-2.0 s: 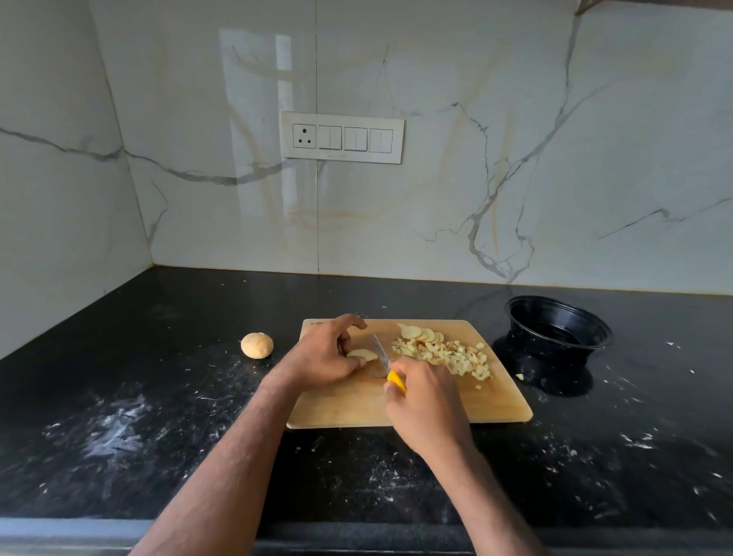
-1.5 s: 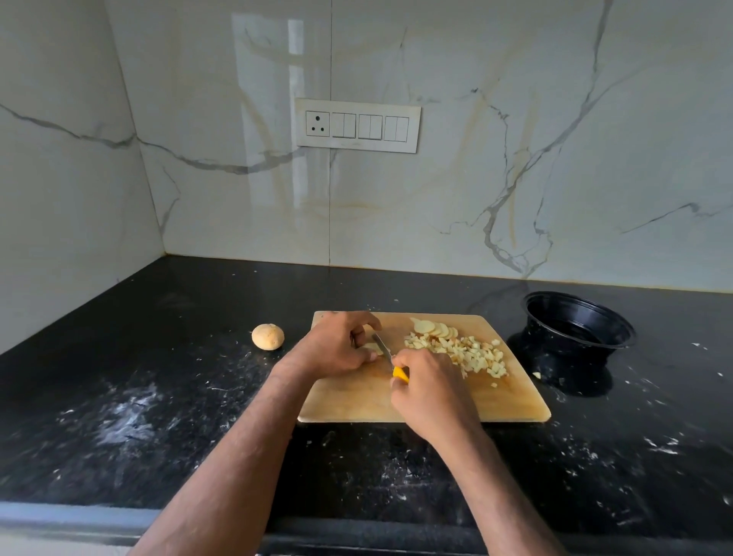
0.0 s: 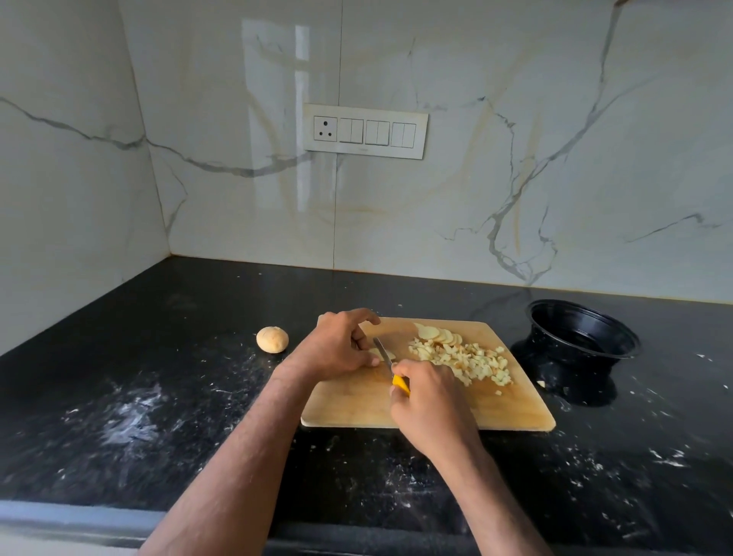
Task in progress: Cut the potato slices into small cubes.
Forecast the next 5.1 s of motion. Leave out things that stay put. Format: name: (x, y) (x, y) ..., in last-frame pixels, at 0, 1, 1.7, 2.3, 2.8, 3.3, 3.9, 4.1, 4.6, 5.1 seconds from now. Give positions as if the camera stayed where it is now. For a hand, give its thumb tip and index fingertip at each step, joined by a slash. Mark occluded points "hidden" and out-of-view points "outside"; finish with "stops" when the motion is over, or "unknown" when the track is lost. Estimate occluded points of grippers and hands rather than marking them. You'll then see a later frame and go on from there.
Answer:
small knife with yellow handle: (392, 368) (409, 394) (394, 375) (386, 366) (402, 392) (407, 395) (425, 392) (419, 384) (412, 373) (407, 362)
small stack of pale potato slices: (374, 354) (382, 357) (383, 356) (380, 357) (383, 357) (382, 354) (393, 360) stops
left hand: (379, 360)/(382, 323) (378, 360)/(391, 355) (375, 363)/(376, 327) (371, 362)/(387, 342) (375, 360)/(389, 347) (370, 354)/(386, 333) (391, 358)/(401, 349) (397, 357)/(399, 347) (397, 355)/(387, 359) (393, 356)/(391, 358)
right hand: (393, 379)/(391, 358) (415, 415)/(403, 395) (391, 385)/(390, 370) (391, 381)/(382, 363) (407, 407)/(399, 385) (403, 407)/(401, 381) (422, 411)/(420, 397) (418, 406)/(412, 389) (417, 396)/(407, 376) (407, 380)/(403, 360)

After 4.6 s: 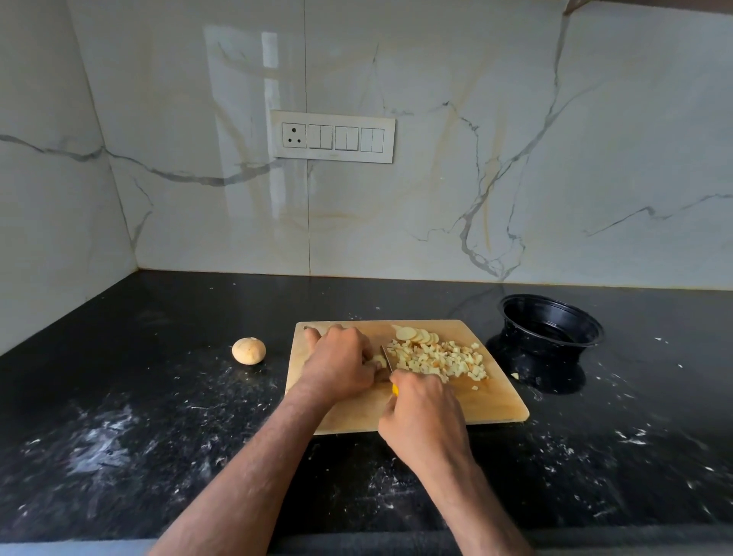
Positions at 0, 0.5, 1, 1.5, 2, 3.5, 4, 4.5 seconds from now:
small knife with yellow handle: (391, 375) (385, 364) (383, 370) (398, 380) (381, 373) (372, 376) (396, 391) (401, 381)
small stack of pale potato slices: (378, 361) (376, 360) (371, 361) (371, 361) (369, 364) hidden (363, 358) (346, 355)
left hand: (376, 358)/(366, 363) (371, 360)/(370, 361) (365, 357)/(372, 360) (368, 359)/(364, 362) (358, 356)/(367, 361) (354, 359)/(361, 363) (359, 353)/(363, 357) (348, 355)/(343, 351)
right hand: (397, 398)/(386, 378) (386, 383)/(381, 363) (388, 390)/(379, 376) (395, 398)/(392, 373) (379, 391)/(375, 370) (377, 395)/(369, 376) (397, 413)/(388, 389) (402, 398)/(393, 377)

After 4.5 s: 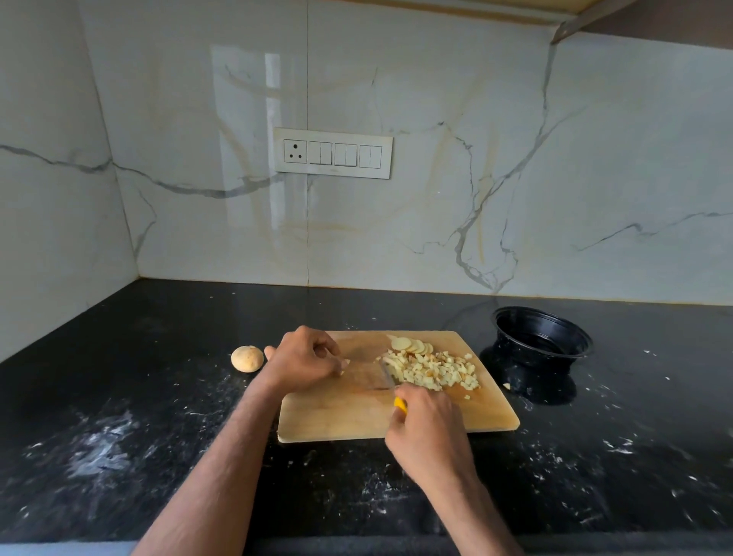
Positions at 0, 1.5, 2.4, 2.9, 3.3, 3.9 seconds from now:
small knife with yellow handle: (395, 389) (365, 381) (364, 385) (380, 380) (365, 382) (364, 385)
left hand: (344, 363)/(339, 359) (357, 376)/(351, 366) (353, 376)/(350, 367) stops
right hand: (396, 405)/(387, 385) (362, 394)/(359, 375) (364, 400)/(358, 382) (381, 394)/(378, 388) (364, 393)/(363, 375) (362, 396)/(359, 376)

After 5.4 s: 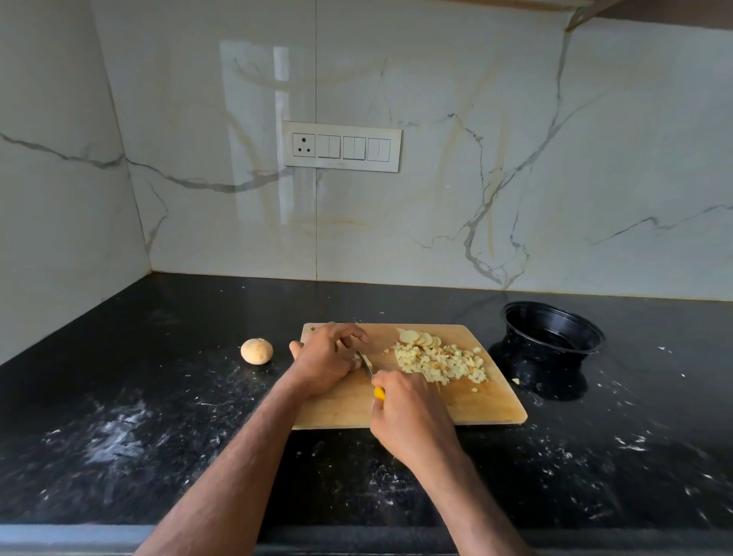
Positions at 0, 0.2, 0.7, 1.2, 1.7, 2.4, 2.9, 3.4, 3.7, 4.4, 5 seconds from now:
small knife with yellow handle: (373, 379) (370, 376) (383, 388) (409, 392) (401, 375) (402, 374) (403, 374) (406, 374) (406, 377) (404, 376) (392, 377)
left hand: (357, 364)/(371, 346) (348, 362)/(380, 363) (356, 359)/(376, 366) (352, 360)/(379, 358) (354, 354)/(370, 347) (373, 360)/(368, 346) (383, 363)/(381, 347) (394, 365)/(376, 348) (369, 363)/(371, 348) (371, 362)/(376, 355) (372, 362)/(367, 360)
right hand: (379, 391)/(370, 372) (374, 389)/(364, 366) (386, 403)/(377, 379) (416, 411)/(403, 387) (398, 394)/(395, 371) (399, 392)/(397, 369) (400, 388)/(401, 361) (403, 388)/(404, 363) (403, 389)/(404, 363) (399, 392)/(401, 366) (392, 392)/(390, 367)

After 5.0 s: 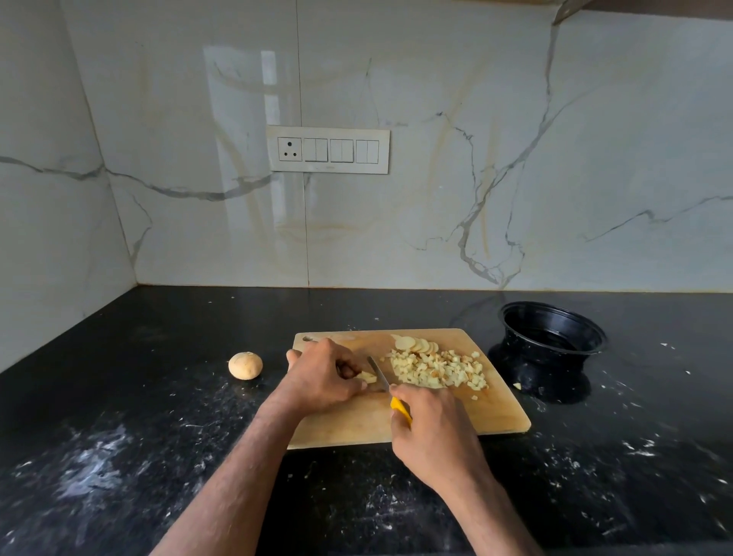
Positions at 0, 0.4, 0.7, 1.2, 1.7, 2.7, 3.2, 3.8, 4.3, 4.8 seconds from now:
small knife with yellow handle: (388, 389) (386, 391) (384, 394) (398, 391) (400, 392) (384, 388) (387, 382) (380, 388) (375, 381) (379, 382)
right hand: (388, 405)/(385, 378) (386, 411)/(384, 379) (385, 414)/(383, 381) (397, 412)/(396, 383) (397, 414)/(397, 383) (395, 405)/(386, 401) (385, 399)/(383, 375) (377, 407)/(376, 381) (381, 393)/(374, 378) (379, 395)/(378, 373)

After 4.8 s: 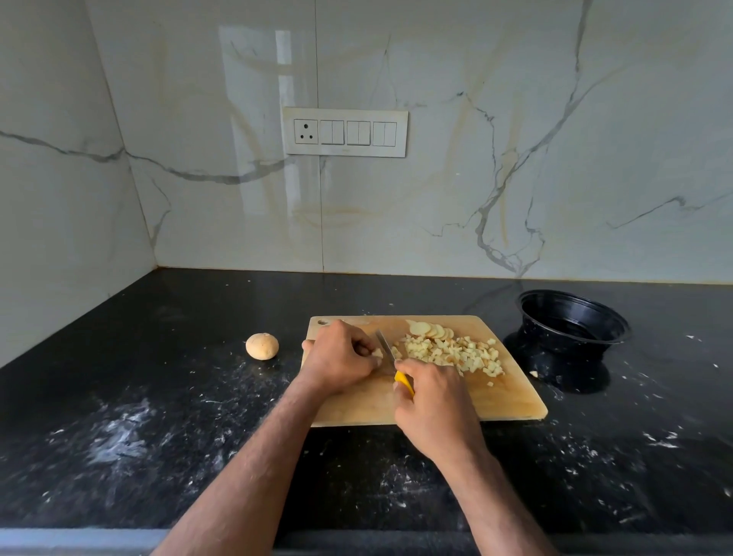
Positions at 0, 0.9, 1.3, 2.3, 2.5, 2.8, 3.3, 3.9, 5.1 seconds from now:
small knife with yellow handle: (394, 366) (389, 366) (387, 367) (408, 370) (422, 369) (407, 373) (430, 338) (441, 334) (435, 334)
left hand: (378, 358)/(376, 354) (371, 352)/(373, 355) (372, 350)/(375, 353) (367, 340)/(374, 337) (373, 345)/(379, 342) (374, 345)/(382, 342) (382, 329)/(392, 328) (419, 325)/(427, 320) (378, 339)/(396, 342)
right hand: (394, 379)/(392, 356) (389, 381)/(386, 360) (385, 379)/(387, 362) (413, 385)/(404, 362) (427, 383)/(419, 368) (414, 388)/(414, 382) (430, 352)/(429, 336) (437, 349)/(437, 331) (429, 346)/(432, 326)

